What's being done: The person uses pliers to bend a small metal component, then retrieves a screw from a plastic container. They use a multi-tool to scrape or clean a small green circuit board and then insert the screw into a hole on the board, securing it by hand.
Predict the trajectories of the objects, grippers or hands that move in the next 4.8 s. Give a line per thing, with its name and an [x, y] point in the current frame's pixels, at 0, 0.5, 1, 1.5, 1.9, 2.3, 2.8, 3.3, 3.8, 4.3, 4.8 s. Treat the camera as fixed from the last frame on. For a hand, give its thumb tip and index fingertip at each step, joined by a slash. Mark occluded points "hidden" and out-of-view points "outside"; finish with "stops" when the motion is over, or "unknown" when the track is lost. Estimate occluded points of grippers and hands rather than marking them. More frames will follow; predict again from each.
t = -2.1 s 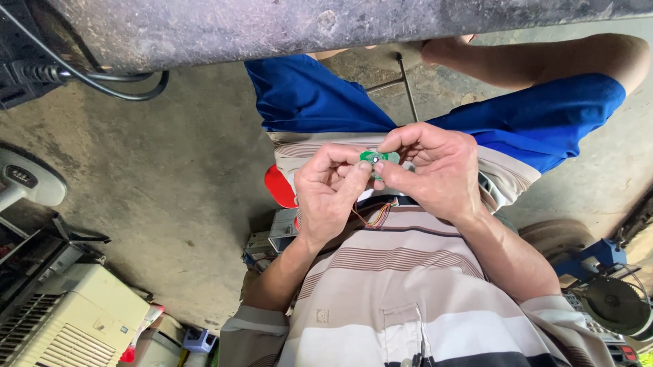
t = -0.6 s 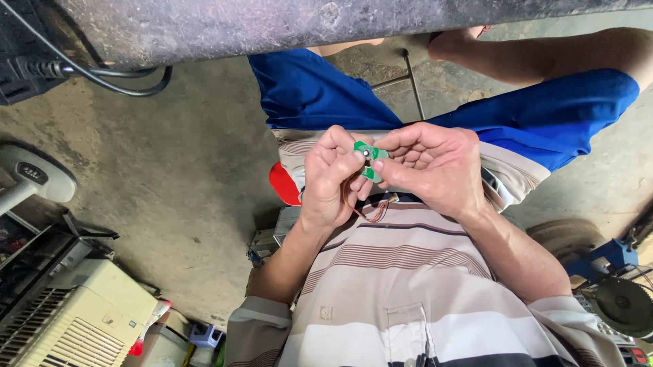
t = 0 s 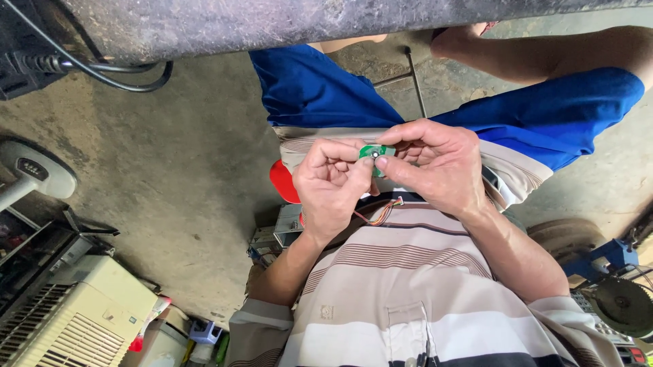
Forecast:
small green circuit board with wires: [377, 159] [376, 163] [376, 163] [377, 162] [374, 160] [372, 158] [377, 157] [374, 166] [388, 167] [386, 155] [383, 152]
small metal component with thin legs: [375, 155] [376, 159] [376, 158] [375, 156] [375, 155] [373, 157] [380, 157] [437, 149] [402, 155] [398, 148] [400, 144]
left hand: [371, 158]/[362, 157] [370, 165]/[364, 162] [369, 168]/[364, 161] [365, 164]/[362, 160] [367, 162]/[364, 156] [369, 165]/[363, 157] [369, 169]/[363, 160] [355, 165]/[352, 163] [368, 156]/[374, 144] [395, 176]/[393, 140] [388, 154]/[391, 143]
right hand: [383, 161]/[386, 136] [383, 163]/[385, 143] [378, 164]/[379, 144] [382, 161]/[382, 140] [376, 156]/[377, 143] [380, 156]/[378, 152] [382, 154]/[382, 151] [431, 152]/[447, 149] [405, 159]/[435, 155] [399, 148]/[424, 150] [407, 138]/[423, 152]

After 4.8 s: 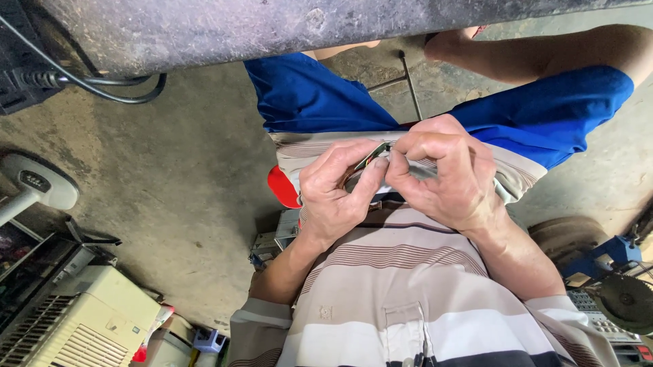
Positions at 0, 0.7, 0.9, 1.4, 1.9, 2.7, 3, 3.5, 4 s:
small metal component with thin legs: [389, 148] [384, 152] [383, 153] [381, 156] [379, 158] [377, 160] [377, 162] stops
left hand: [378, 158]/[380, 148] [371, 156]/[381, 149] [371, 158]/[378, 153] [371, 158]/[380, 158] [371, 159]/[374, 149] [373, 164]/[373, 156] [370, 166]/[372, 159] [374, 167]/[377, 160] [370, 169]/[374, 165]
right hand: [395, 143]/[411, 155] [392, 145]/[406, 174] [389, 149]/[399, 175] [388, 159]/[407, 149] [376, 163]/[381, 146] [381, 164]/[383, 153] [381, 166]/[384, 156] [379, 168]/[379, 161] [383, 173]/[381, 162]

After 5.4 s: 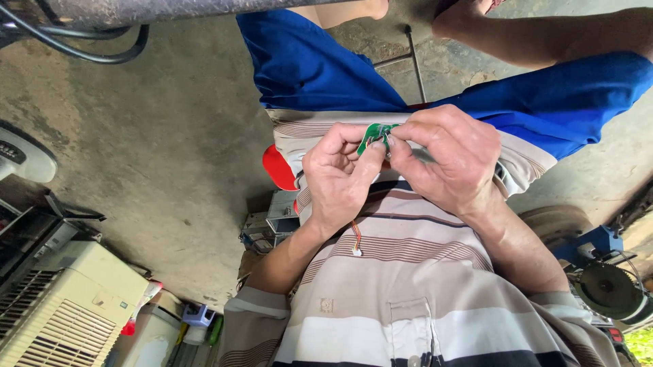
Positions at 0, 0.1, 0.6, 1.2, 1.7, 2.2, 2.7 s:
small green circuit board with wires: [377, 138] [377, 138] [380, 133] [378, 130] [374, 123] hidden hidden
small metal component with thin legs: [386, 137] [386, 136] [406, 125] [413, 121] [415, 126] hidden hidden
left hand: [380, 143]/[381, 135] [380, 146]/[381, 133] [373, 139]/[382, 119] [371, 140]/[377, 112] [371, 132]/[370, 95] unknown
right hand: [393, 134]/[394, 131] [393, 131]/[393, 128] [418, 122]/[414, 130] [419, 120]/[419, 120] [421, 123]/[425, 121] unknown

